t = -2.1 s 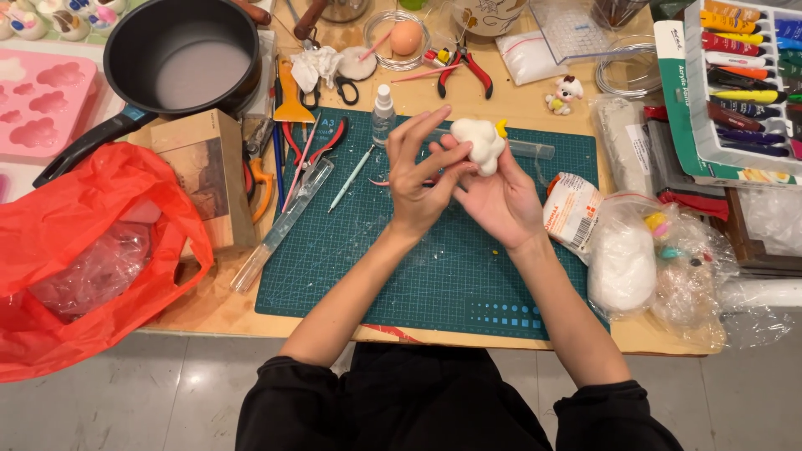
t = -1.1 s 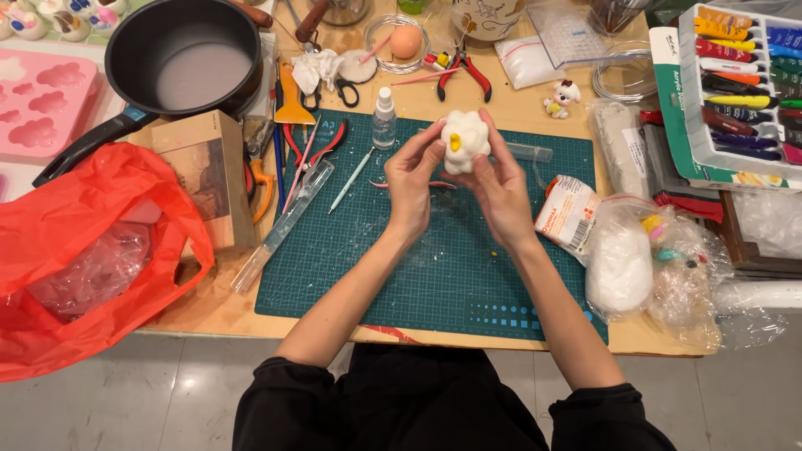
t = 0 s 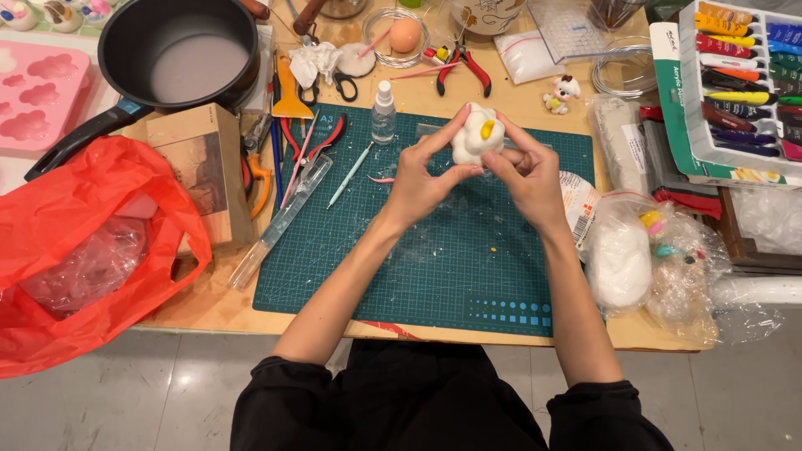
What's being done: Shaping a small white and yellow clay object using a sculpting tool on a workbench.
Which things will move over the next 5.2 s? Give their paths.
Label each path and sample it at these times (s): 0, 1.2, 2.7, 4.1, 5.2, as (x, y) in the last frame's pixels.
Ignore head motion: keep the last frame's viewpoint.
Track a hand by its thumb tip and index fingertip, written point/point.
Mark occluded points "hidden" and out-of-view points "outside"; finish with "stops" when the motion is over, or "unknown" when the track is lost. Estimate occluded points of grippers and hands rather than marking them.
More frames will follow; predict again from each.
white and yellow clay figure: (479, 134) (480, 137) (470, 151) (480, 131) (485, 129)
left hand: (480, 176)/(467, 108) (482, 178)/(470, 110) (459, 179)/(470, 122) (459, 144)/(470, 118) (413, 108)/(390, 59)
right hand: (487, 157)/(495, 113) (498, 153)/(496, 116) (499, 157)/(481, 123) (501, 143)/(472, 132) (501, 132)/(475, 119)

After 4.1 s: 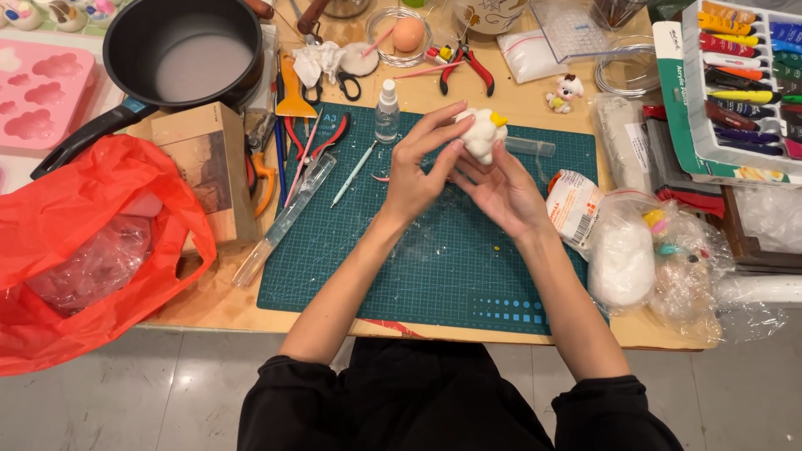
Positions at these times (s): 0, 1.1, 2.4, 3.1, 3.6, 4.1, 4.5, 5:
small clear spray bottle: (387, 113) (387, 113) (446, 147) (427, 127) (387, 113) stops
left hand: (460, 146)/(471, 120) (414, 109)/(391, 59) (459, 159)/(462, 113) (447, 138)/(426, 86) (417, 112)/(391, 77) (470, 159)/(480, 133) (470, 149)/(481, 124) (473, 151)/(482, 130)
right hand: (503, 144)/(473, 133) (502, 134)/(476, 120) (483, 145)/(494, 110) (491, 143)/(491, 109) (497, 139)/(487, 110) (501, 140)/(482, 120) (497, 144)/(481, 120) (494, 144)/(478, 119)

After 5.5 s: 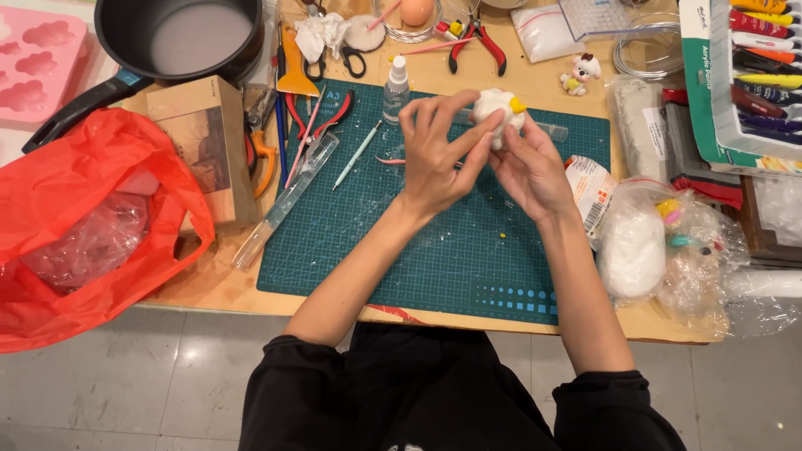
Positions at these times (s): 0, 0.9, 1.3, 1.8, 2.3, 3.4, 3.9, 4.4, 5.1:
white and yellow clay figure: (499, 115) (498, 116) (500, 121) (499, 124) (494, 129) (485, 138) stops
pink curved sculpting tool: (395, 162) (431, 155) (459, 135) (475, 130) (462, 131) (471, 133) (474, 138) (477, 143) (476, 144)
left hand: (488, 141)/(500, 113) (430, 155)/(426, 147) (443, 129)/(440, 124) (453, 125)/(455, 127) (442, 125)/(444, 126) (443, 122)/(451, 122) (446, 121)/(453, 123) (444, 121)/(454, 121) (450, 126)/(454, 126)
right hand: (511, 125)/(493, 101) (520, 117)/(490, 95) (516, 126)/(493, 87) (512, 128)/(490, 92) (508, 134)/(484, 99) (499, 143)/(473, 109) (496, 144)/(472, 112) stops

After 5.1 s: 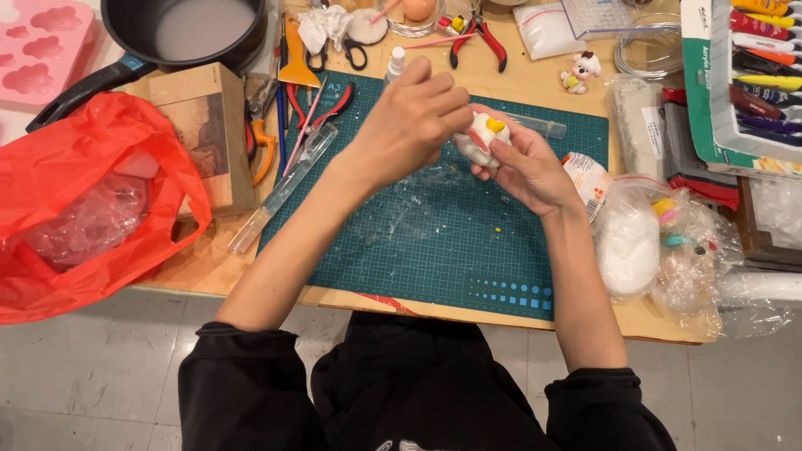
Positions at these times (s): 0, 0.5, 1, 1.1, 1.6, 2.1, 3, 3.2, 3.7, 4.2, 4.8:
white and yellow clay figure: (481, 138) (480, 139) (481, 136) (482, 134) (485, 132) (485, 132) (498, 115) (492, 117) (488, 126) (486, 115) (493, 115)
pink curved sculpting tool: (474, 135) (469, 134) (464, 119) (469, 127) (477, 136) (463, 124) (417, 154) (425, 152) (411, 160) (391, 172) (391, 172)
left hand: (450, 119)/(453, 119) (443, 118)/(446, 120) (438, 113)/(444, 113) (442, 119)/(447, 119) (450, 124)/(452, 122) (437, 121)/(440, 120) (413, 151)/(411, 156) (430, 141)/(426, 132) (483, 137)/(480, 113) (482, 130)/(480, 103) (479, 131)/(480, 102)
right hand: (494, 139)/(470, 112) (493, 141)/(469, 111) (495, 137)/(471, 107) (497, 136)/(471, 107) (498, 133)/(474, 108) (499, 134)/(476, 111) (521, 116)/(494, 94) (512, 118)/(489, 98) (499, 133)/(480, 106) (497, 127)/(497, 86) (500, 129)/(503, 89)

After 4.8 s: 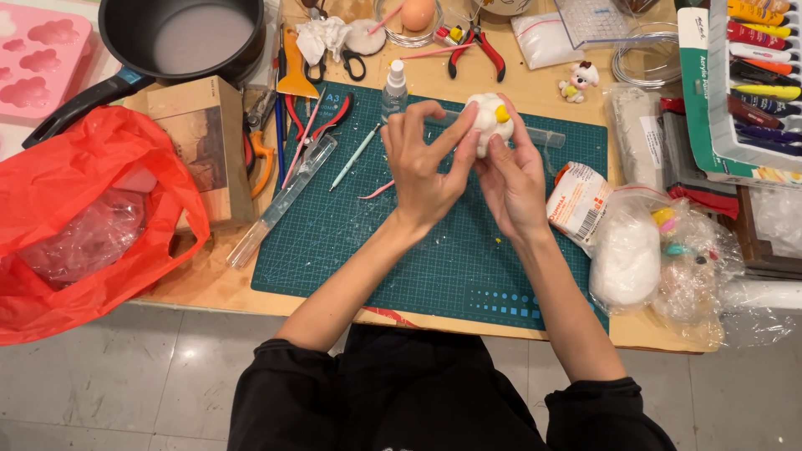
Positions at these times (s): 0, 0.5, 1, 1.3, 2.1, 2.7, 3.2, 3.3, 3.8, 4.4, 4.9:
white and yellow clay figure: (489, 121) (486, 119) (490, 125) (491, 125) (485, 127) (496, 123) (527, 106) (519, 109) (479, 141) (472, 146) (470, 153)
pink curved sculpting tool: (382, 189) (382, 189) (382, 189) (382, 189) (382, 189) (382, 189) (413, 170) (411, 173) (449, 160) (443, 142) (444, 142)
left hand: (475, 139)/(476, 111) (476, 138)/(480, 111) (476, 130)/(466, 117) (477, 139)/(469, 117) (476, 147)/(471, 124) (477, 147)/(474, 116) (407, 177)/(400, 169) (397, 179)/(398, 168) (441, 135)/(435, 134) (427, 119)/(429, 119) (420, 118)/(425, 121)
right hand: (497, 136)/(499, 95) (491, 138)/(503, 93) (475, 150)/(516, 99) (476, 151)/(517, 101) (481, 149)/(502, 100) (499, 143)/(516, 96) (538, 118)/(528, 80) (537, 119)/(519, 82) (495, 150)/(466, 107) (491, 151)/(455, 114) (488, 159)/(450, 122)

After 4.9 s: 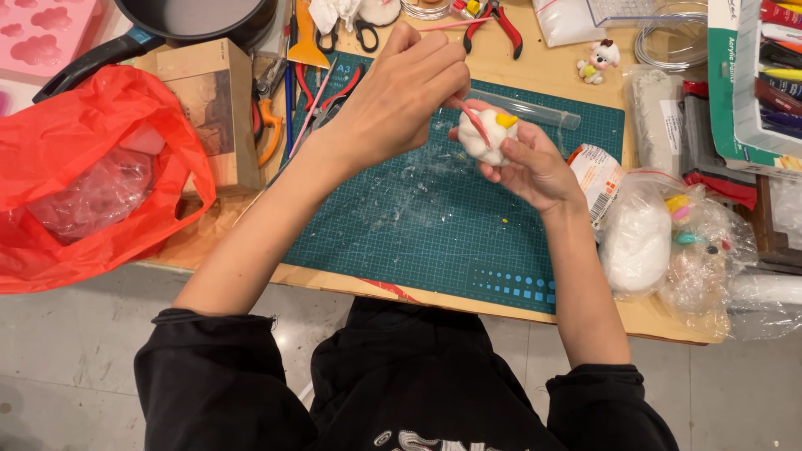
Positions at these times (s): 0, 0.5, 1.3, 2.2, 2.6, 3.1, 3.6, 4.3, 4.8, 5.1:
white and yellow clay figure: (487, 134) (487, 135) (494, 110) (494, 112) (510, 101) (523, 96) (530, 100) (533, 103) stops
pink curved sculpting tool: (466, 110) (460, 109) (444, 108) (442, 112) (411, 153) (404, 149) stops
left hand: (440, 94)/(446, 96) (444, 95)/(446, 94) (429, 98)/(425, 102) (429, 107)/(425, 108) (405, 145)/(405, 145) (508, 119)/(515, 91) (512, 116)/(515, 89) (517, 125)/(515, 94) (513, 125)/(511, 95) (507, 129)/(498, 110)
right hand: (506, 140)/(469, 103) (511, 140)/(468, 106) (516, 116)/(495, 81) (505, 126)/(497, 77) (517, 119)/(521, 69) (521, 117)/(541, 69) (517, 123)/(561, 72) (508, 131)/(571, 72) (505, 132)/(565, 74) (505, 132)/(570, 79)

